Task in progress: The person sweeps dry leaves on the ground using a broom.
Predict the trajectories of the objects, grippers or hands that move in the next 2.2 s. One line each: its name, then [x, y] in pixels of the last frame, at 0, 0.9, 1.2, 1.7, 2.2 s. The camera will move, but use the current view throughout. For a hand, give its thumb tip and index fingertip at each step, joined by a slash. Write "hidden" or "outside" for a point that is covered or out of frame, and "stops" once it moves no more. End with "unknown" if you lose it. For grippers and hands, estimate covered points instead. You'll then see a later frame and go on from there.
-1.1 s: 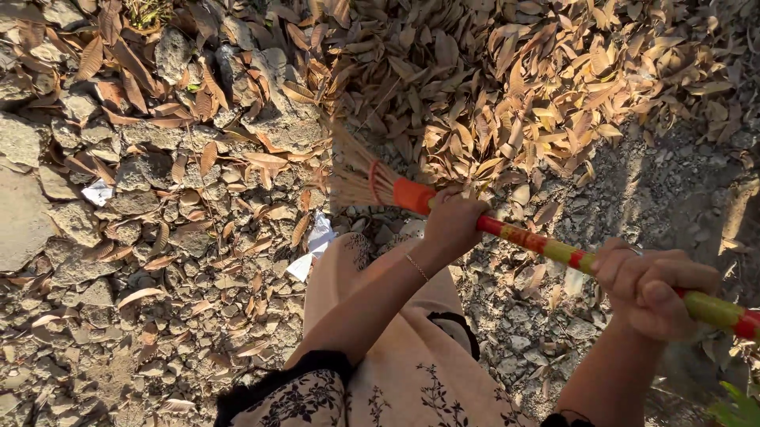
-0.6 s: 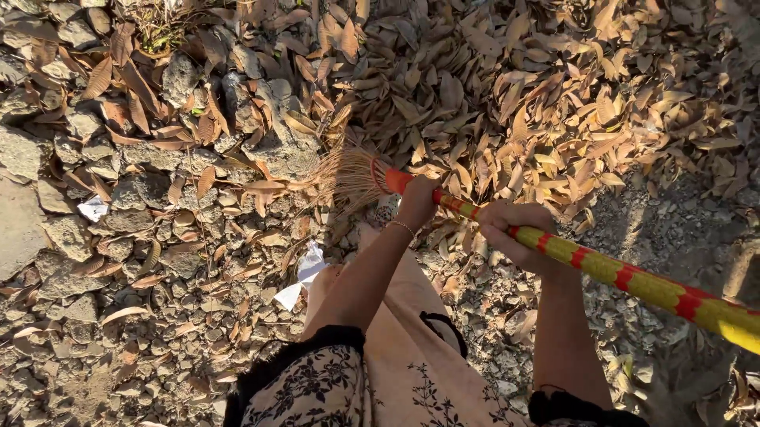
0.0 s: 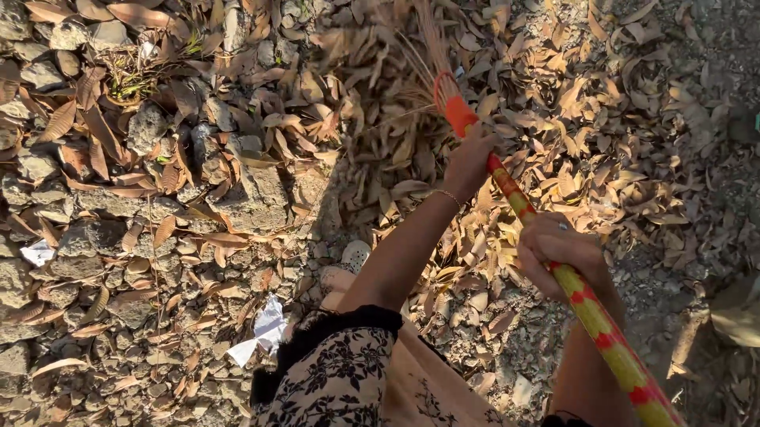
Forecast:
broom with red and yellow striped handle: [508, 190] [516, 130] [421, 127] [408, 24] [421, 92]
left hand: [494, 156]/[497, 143] [485, 118]/[486, 106] [382, 129]/[381, 120] [423, 53]/[422, 48] [402, 124]/[403, 122]
right hand: [528, 246]/[543, 262] [582, 173]/[602, 186] [500, 133]/[512, 144] outside [447, 40]/[454, 42]

